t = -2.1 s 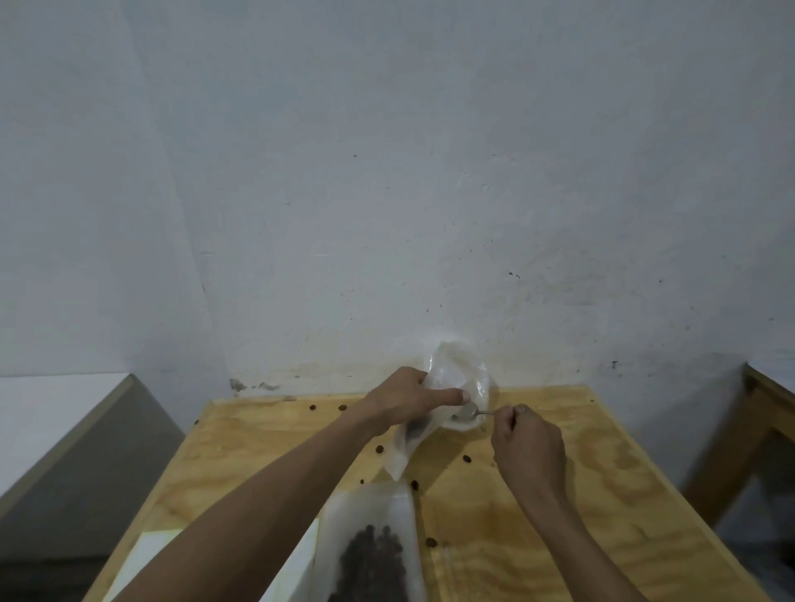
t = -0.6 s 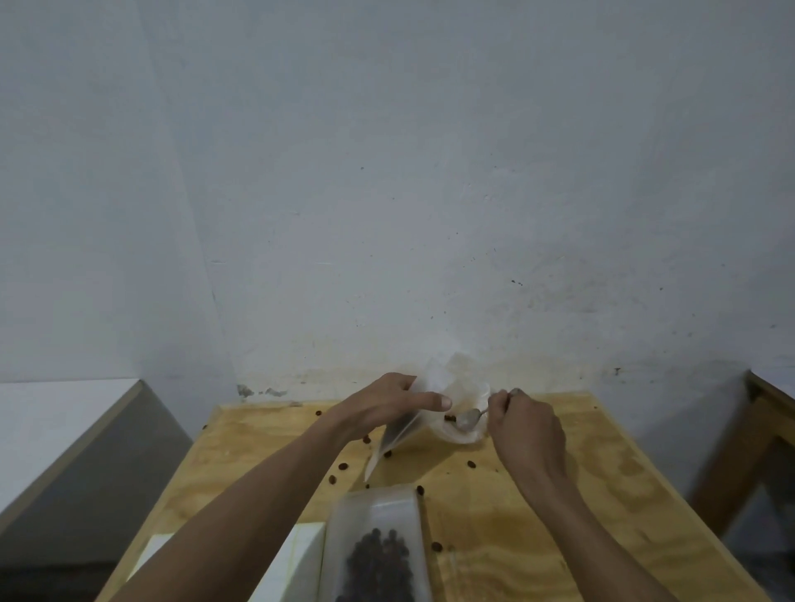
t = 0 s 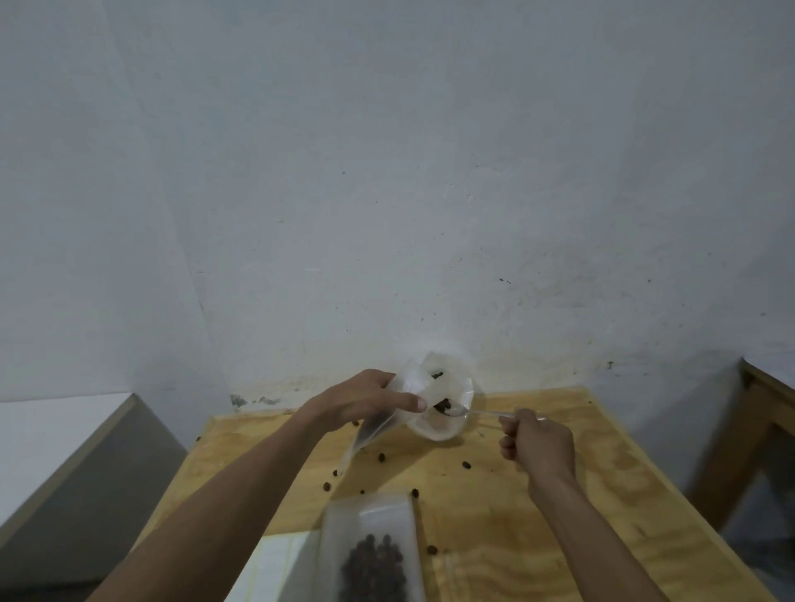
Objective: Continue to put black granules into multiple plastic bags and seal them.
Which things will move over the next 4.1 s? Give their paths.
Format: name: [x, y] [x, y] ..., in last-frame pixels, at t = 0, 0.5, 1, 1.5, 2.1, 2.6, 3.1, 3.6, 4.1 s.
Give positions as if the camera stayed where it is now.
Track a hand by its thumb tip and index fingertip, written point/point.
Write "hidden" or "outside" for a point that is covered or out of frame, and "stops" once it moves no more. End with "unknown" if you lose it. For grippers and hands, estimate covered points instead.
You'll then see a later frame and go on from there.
metal spoon: [484, 413] [467, 372] [464, 419] [462, 396] [492, 420] [505, 416] [511, 427] [512, 423] [515, 399]
crumpled open plastic supply bag: [443, 395] [445, 405] [445, 405] [438, 411] [482, 401] [485, 400] [493, 402] [472, 397] [462, 405]
frosted pouch of black granules: [376, 425] [381, 425] [379, 420] [359, 422] [413, 440] [429, 431] [435, 430] [411, 425] [399, 435]
left hand: [426, 404]/[424, 400] [421, 407]/[425, 405] [413, 394]/[420, 394] [397, 393]/[399, 393] [465, 412]/[455, 405] [481, 395]/[462, 397] [485, 394]/[474, 410] [456, 385]/[439, 384] [448, 404]/[433, 409]
right hand: [520, 419]/[501, 427] [496, 355]/[481, 383] [483, 388]/[489, 423] [502, 385]/[483, 408] [518, 394]/[519, 421] [536, 392]/[532, 429] [546, 419]/[522, 448] [547, 430]/[527, 435] [559, 400]/[533, 414]

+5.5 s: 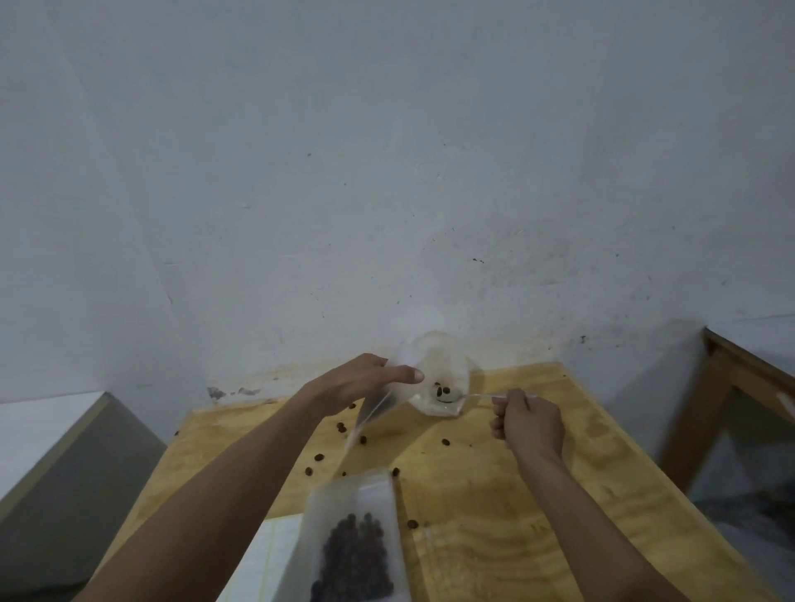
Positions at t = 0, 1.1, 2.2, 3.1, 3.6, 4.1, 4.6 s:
metal spoon: [482, 396] [450, 373] [490, 411] [449, 342] [522, 385] [514, 431] [505, 451]
crumpled open plastic supply bag: [442, 372] [439, 380] [459, 382] [435, 383] stops
frosted pouch of black granules: [376, 405] [381, 407] [400, 404] [368, 415] [391, 362] [412, 371] [413, 381]
left hand: [423, 373]/[415, 380] [427, 377]/[424, 384] [449, 376]/[438, 386] [417, 391]/[394, 370] [409, 321]/[412, 329] [426, 327]/[434, 331] [396, 320]/[450, 343]
right hand: [518, 396]/[495, 409] [469, 406]/[460, 388] [522, 403]/[500, 420] [475, 322]/[463, 354] [526, 395]/[522, 386] [542, 481]/[524, 445] [431, 394]/[428, 398]

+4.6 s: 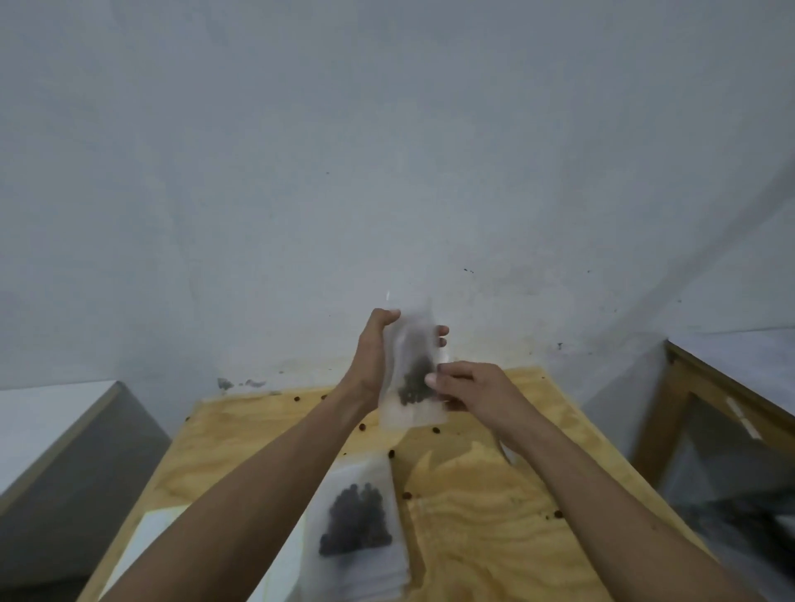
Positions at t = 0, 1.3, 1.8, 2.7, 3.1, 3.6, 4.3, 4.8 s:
frosted pouch of black granules: [412, 365] [375, 414] [356, 395] [171, 434] [168, 458] [165, 452] [292, 406] [318, 377]
small white sticker label: hidden hidden hidden hidden hidden [181, 509] [288, 357] [318, 334]
left hand: [400, 312]/[444, 335] [372, 350]/[376, 357] [342, 333]/[345, 337] [136, 380]/[143, 382] [139, 401]/[148, 403] [146, 394]/[152, 399] [271, 348]/[275, 354] [316, 335]/[309, 335]
right hand: [428, 375]/[424, 381] [384, 351]/[407, 364] [387, 336]/[394, 347] [218, 503]/[225, 506] [232, 511]/[236, 524] [216, 490]/[232, 502] [305, 348]/[310, 360] [328, 324]/[333, 334]

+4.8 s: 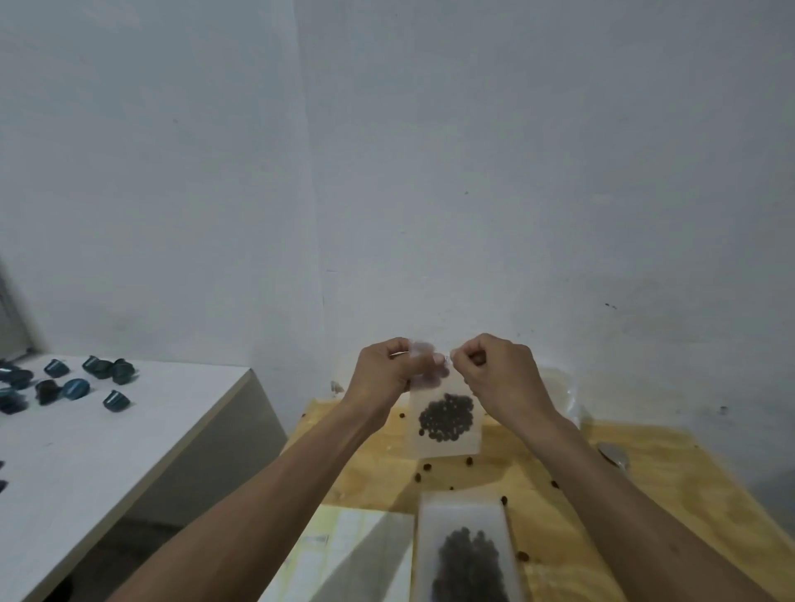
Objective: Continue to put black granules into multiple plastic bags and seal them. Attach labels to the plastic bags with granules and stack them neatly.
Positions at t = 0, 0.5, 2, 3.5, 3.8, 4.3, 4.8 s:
frosted pouch of black granules: [446, 405] [462, 386] [412, 404] [364, 439] [348, 435] stops
frosted pouch of black granules: [467, 557] [467, 557] [467, 557] [467, 557] [467, 557] [466, 559] [378, 466]
small white sticker label: [448, 359] [460, 343] [423, 361] [356, 413] stops
left hand: [443, 359]/[434, 356] [455, 342]/[447, 337] [410, 355]/[406, 350] [358, 425]/[354, 426] [438, 486]/[397, 511] [442, 505]/[418, 492] [371, 423]/[365, 427]
right hand: [455, 348]/[458, 359] [469, 332]/[493, 318] [434, 344]/[432, 369] [385, 423]/[401, 410] [456, 458]/[487, 468] [495, 492]/[505, 492] [432, 389]/[438, 386]

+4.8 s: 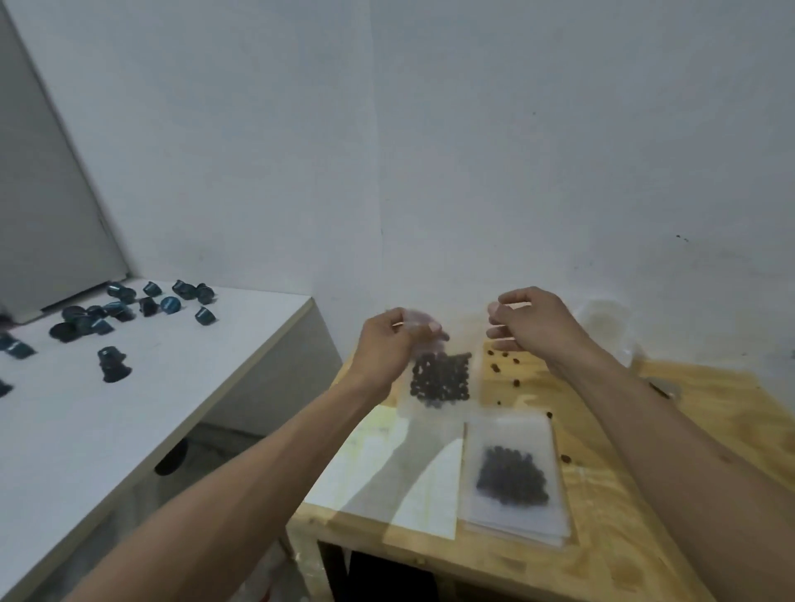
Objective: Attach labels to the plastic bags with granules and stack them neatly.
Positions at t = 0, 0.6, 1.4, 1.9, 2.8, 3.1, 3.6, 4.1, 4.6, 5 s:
frosted pouch of black granules: [441, 366] [330, 353] [341, 356] [338, 346] [404, 344] [424, 349] [430, 351] [433, 352] [437, 355] [443, 348]
small white sticker label: hidden hidden hidden hidden [417, 312] [422, 303] [421, 318] [432, 317] stops
left hand: [434, 333]/[428, 337] [321, 325]/[318, 331] [324, 313]/[333, 323] [316, 306]/[325, 310] [389, 295]/[400, 302] [404, 297]/[417, 310] [400, 300]/[420, 309] [428, 310]/[427, 313] [432, 317]/[426, 312] [425, 323]/[410, 304]
right hand: [493, 305]/[497, 305] [376, 414]/[375, 417] [388, 379]/[392, 394] [362, 408]/[374, 408] [429, 303]/[430, 313] [432, 295]/[431, 305] [438, 308]/[443, 319] [436, 307]/[447, 317] [440, 318]/[452, 309] [449, 315]/[462, 300]

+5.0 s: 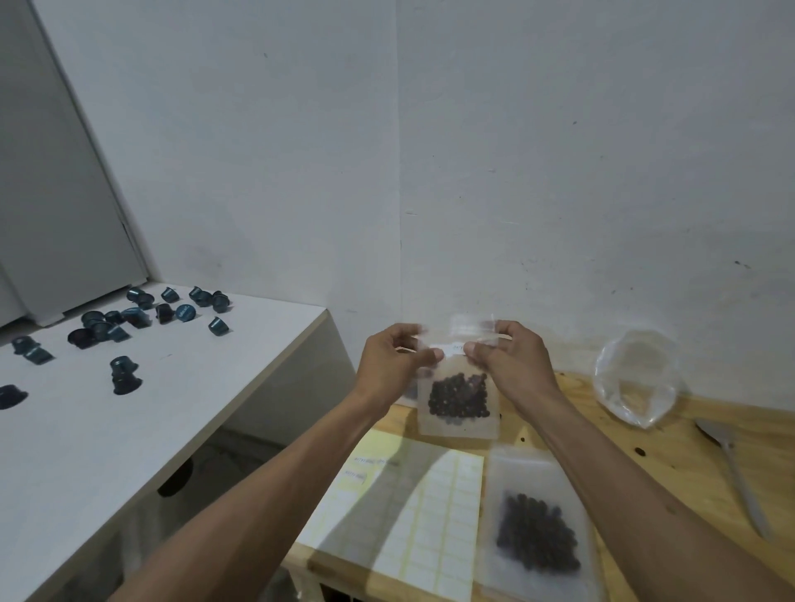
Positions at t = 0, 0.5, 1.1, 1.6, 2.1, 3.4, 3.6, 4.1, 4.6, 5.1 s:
frosted pouch of black granules: [458, 382] [466, 379] [465, 393] [459, 398] [431, 405] [466, 386] [451, 364] [415, 344] [415, 364] [419, 406]
small white sticker label: [452, 349] [454, 347] [428, 355] [381, 421] [353, 443] [469, 348] [452, 326] [431, 326] [430, 354] [427, 362]
left hand: [440, 353]/[425, 330] [443, 355]/[441, 341] [428, 350]/[430, 358] [371, 420]/[369, 420] [343, 447]/[341, 441] [455, 342]/[453, 349] [436, 321]/[430, 332] [406, 351]/[396, 346] [411, 372]/[394, 384] [495, 429]/[465, 430]
right hand: [466, 345]/[481, 328] [472, 340]/[486, 326] [467, 348]/[471, 342] [460, 350]/[467, 346] [435, 352]/[441, 348] [480, 342]/[501, 304] [470, 360]/[469, 354] [446, 361]/[455, 344] [451, 385]/[461, 385] [515, 408]/[536, 421]

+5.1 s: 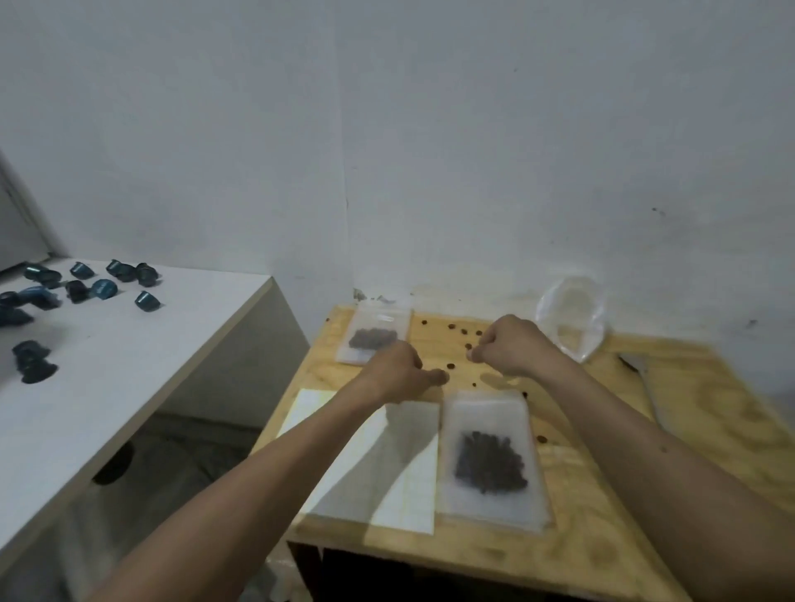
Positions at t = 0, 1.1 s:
frosted pouch of black granules: [489, 456] [425, 343]
left hand: [449, 375]/[421, 380] [400, 303]/[400, 311]
right hand: [467, 354]/[486, 364] [453, 319]/[454, 314]

